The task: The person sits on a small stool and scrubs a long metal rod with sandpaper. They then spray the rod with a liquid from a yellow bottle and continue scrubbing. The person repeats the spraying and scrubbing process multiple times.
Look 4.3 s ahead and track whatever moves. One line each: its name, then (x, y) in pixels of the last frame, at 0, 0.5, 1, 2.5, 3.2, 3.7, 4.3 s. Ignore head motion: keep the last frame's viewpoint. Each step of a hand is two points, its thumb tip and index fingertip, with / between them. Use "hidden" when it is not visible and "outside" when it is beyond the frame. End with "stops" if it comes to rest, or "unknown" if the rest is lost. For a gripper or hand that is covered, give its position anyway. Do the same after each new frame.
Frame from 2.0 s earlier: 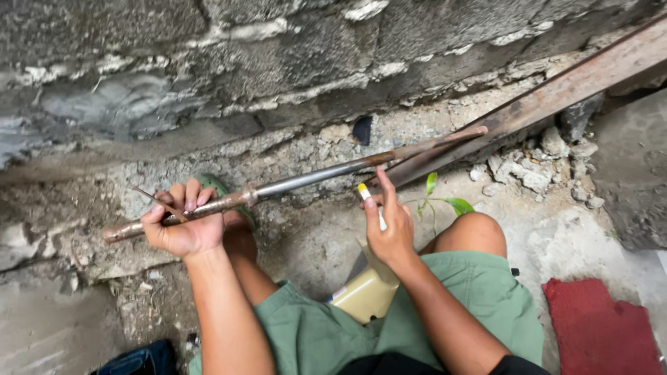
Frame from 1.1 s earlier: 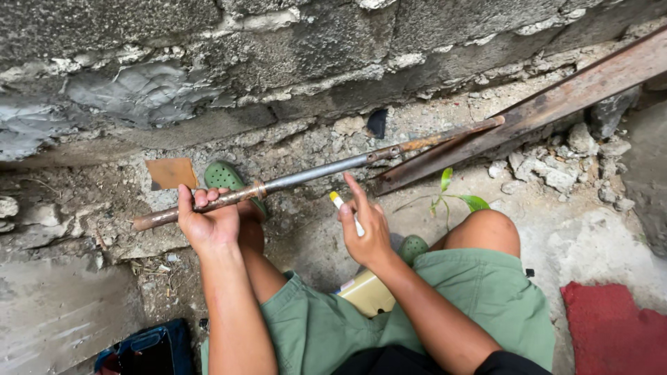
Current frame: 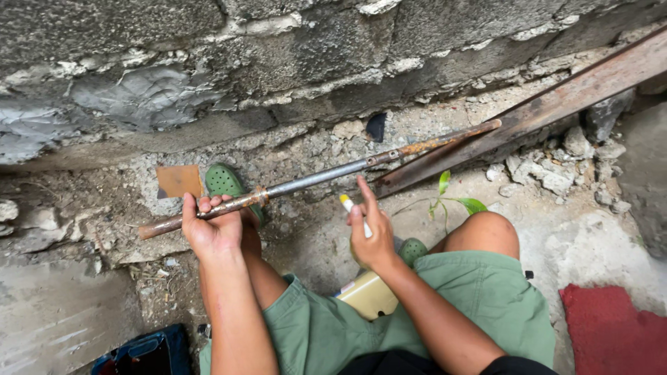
yellow spray bottle: (356, 218) (401, 219) (434, 212) (410, 215) (452, 208) (459, 198) (360, 222)
right hand: (354, 208)/(363, 176) (406, 188)/(419, 164) (455, 169)/(467, 156) (417, 180)/(428, 162) (489, 164)/(497, 157) (499, 150)/(508, 146) (359, 200)/(364, 175)

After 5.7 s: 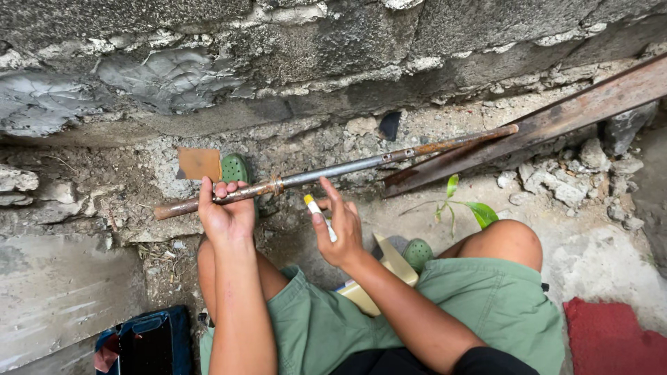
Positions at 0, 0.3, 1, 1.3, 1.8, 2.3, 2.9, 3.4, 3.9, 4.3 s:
yellow spray bottle: (322, 220) (334, 223) (373, 220) (385, 217) (360, 224) (352, 227) (331, 224) (331, 230) (363, 220) (403, 198)
brown sandpaper piece: (199, 165) (198, 165) (199, 165) (199, 165) (209, 187) (208, 212) (209, 226) (207, 217) (201, 164) (196, 156)
left hand: (200, 176)/(210, 185) (199, 177)/(210, 186) (200, 176)/(211, 188) (200, 177)/(212, 187) (198, 184)/(208, 192) (182, 206)/(212, 206) (185, 219)/(213, 216) (185, 209)/(210, 210) (197, 169)/(205, 178) (195, 167)/(205, 181)
right hand: (317, 214)/(326, 179) (334, 207)/(336, 176) (384, 191)/(385, 175) (404, 183)/(408, 164) (369, 197)/(378, 168) (354, 200)/(365, 165) (320, 196)/(342, 153) (319, 200)/(336, 156) (368, 196)/(378, 165) (391, 181)/(403, 179)

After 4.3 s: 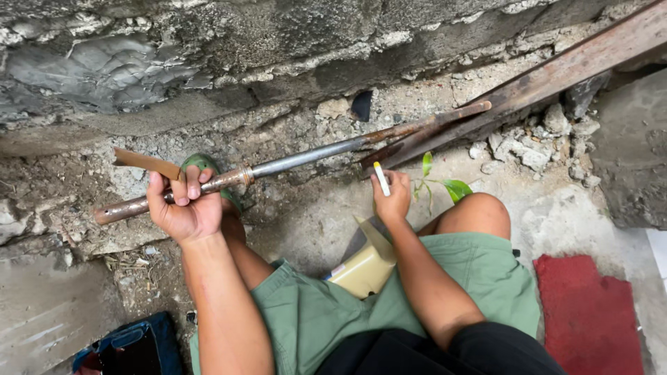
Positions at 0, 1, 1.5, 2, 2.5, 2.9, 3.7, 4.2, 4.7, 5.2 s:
long rusty metal rod: (296, 160) (288, 148) (289, 142) (292, 152) (306, 163) (288, 178) (293, 178) (292, 178) (289, 175) (296, 179)
yellow spray bottle: (382, 182) (347, 130) (336, 116) stops
brown sandpaper piece: (148, 164) (146, 151) (145, 145) (150, 154) (151, 164) (144, 180) hidden hidden hidden hidden
left hand: (150, 176)/(163, 191) (148, 161)/(161, 172) (151, 155)/(165, 171) (153, 166)/(162, 171) (149, 182)/(156, 191) (146, 191)/(157, 192) (142, 208)/(168, 206) (149, 211)/(174, 212) (137, 223)/(173, 223) (145, 233)/(180, 241)
right hand: (370, 168)/(382, 165) (334, 109)/(349, 87) (324, 94)/(336, 72) (327, 134)/(332, 124) (208, 179)/(210, 144) (158, 176)/(139, 156) (332, 167)/(327, 144) (348, 158)/(344, 137) (349, 155)/(340, 133) (333, 170)/(325, 149)

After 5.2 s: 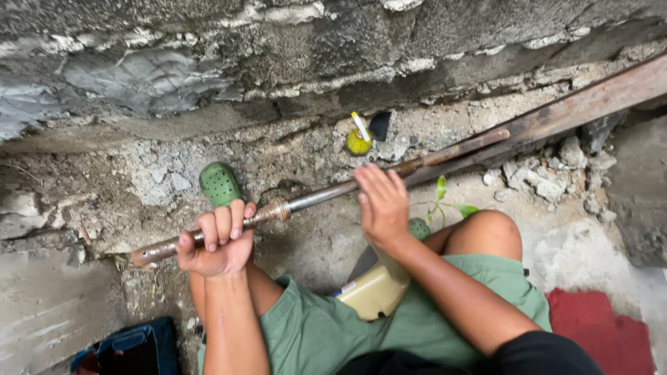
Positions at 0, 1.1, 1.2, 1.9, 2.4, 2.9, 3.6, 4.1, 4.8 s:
long rusty metal rod: (324, 195) (326, 194) (326, 194) (323, 197) (316, 183) (327, 187) (329, 182) (324, 191) (320, 178)
left hand: (179, 237)/(208, 247) (176, 237)/(213, 248) (176, 236)/(212, 248) (174, 234)/(213, 247) (151, 215)/(209, 214) (151, 228)/(203, 209) (157, 210)/(202, 207) (167, 205)/(205, 227) (190, 182)/(202, 209)
right hand: (360, 188)/(354, 167) (373, 192)/(366, 171) (375, 190)/(368, 171) (325, 208)/(315, 187) (323, 200)/(322, 175) (362, 182)/(361, 164) (401, 176)/(400, 157) (355, 196)/(349, 177) (402, 167)/(396, 150)

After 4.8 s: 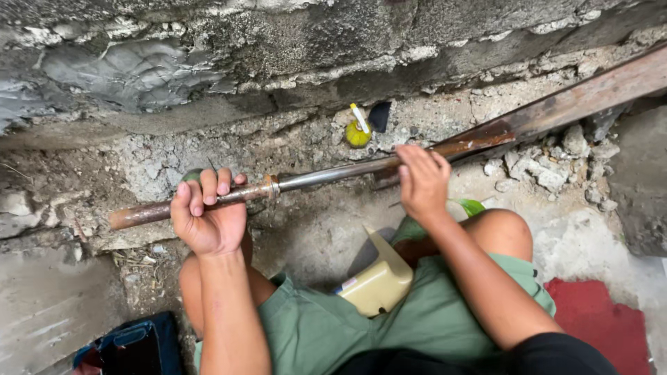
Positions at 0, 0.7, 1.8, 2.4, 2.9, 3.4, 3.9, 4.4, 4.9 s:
long rusty metal rod: (318, 177) (309, 157) (317, 183) (319, 180) (317, 177) (320, 175) (323, 183) (327, 186) (329, 181)
left hand: (180, 186)/(195, 213) (182, 155)/(195, 188) (179, 198)/(200, 228) (173, 195)/(201, 216) (173, 192)/(200, 213) (176, 193)/(198, 205) (192, 198)/(214, 174) (184, 210)/(210, 177) (203, 211)/(221, 178)
right hand: (404, 163)/(397, 145) (402, 147)/(399, 129) (391, 172)/(386, 150) (406, 166)/(408, 143) (418, 162)/(418, 140) (420, 161)/(421, 139) (419, 170)/(418, 147) (418, 172)/(417, 148) (426, 168)/(423, 146)

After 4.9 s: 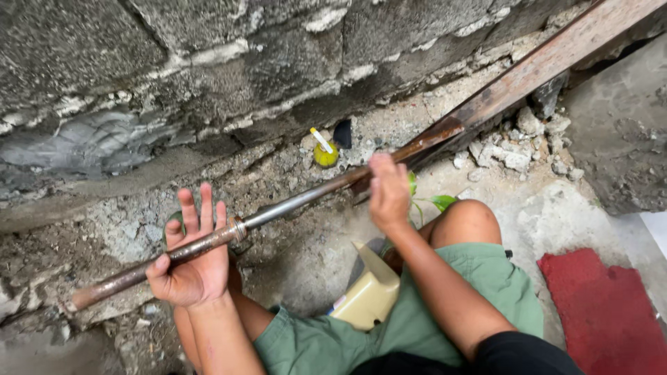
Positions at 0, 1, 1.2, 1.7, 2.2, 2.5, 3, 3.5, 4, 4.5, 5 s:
left hand: (161, 260)/(175, 225) (146, 259)/(168, 221) (153, 270)/(170, 230) (145, 250)/(181, 254) (150, 243)/(179, 252) (155, 242)/(181, 251) (159, 244)/(182, 255) (161, 247)/(186, 263) (161, 252)/(191, 276) (160, 265)/(194, 283) (141, 283)/(193, 271)
right hand: (378, 178)/(372, 158) (358, 188)/(349, 171) (379, 170)/(375, 151) (360, 176)/(356, 154) (353, 180)/(346, 159) (292, 221)/(280, 202) (307, 213)/(295, 194) (320, 204)/(308, 187) (352, 188)/(342, 173) (390, 168)/(385, 152) (388, 167)/(383, 155)

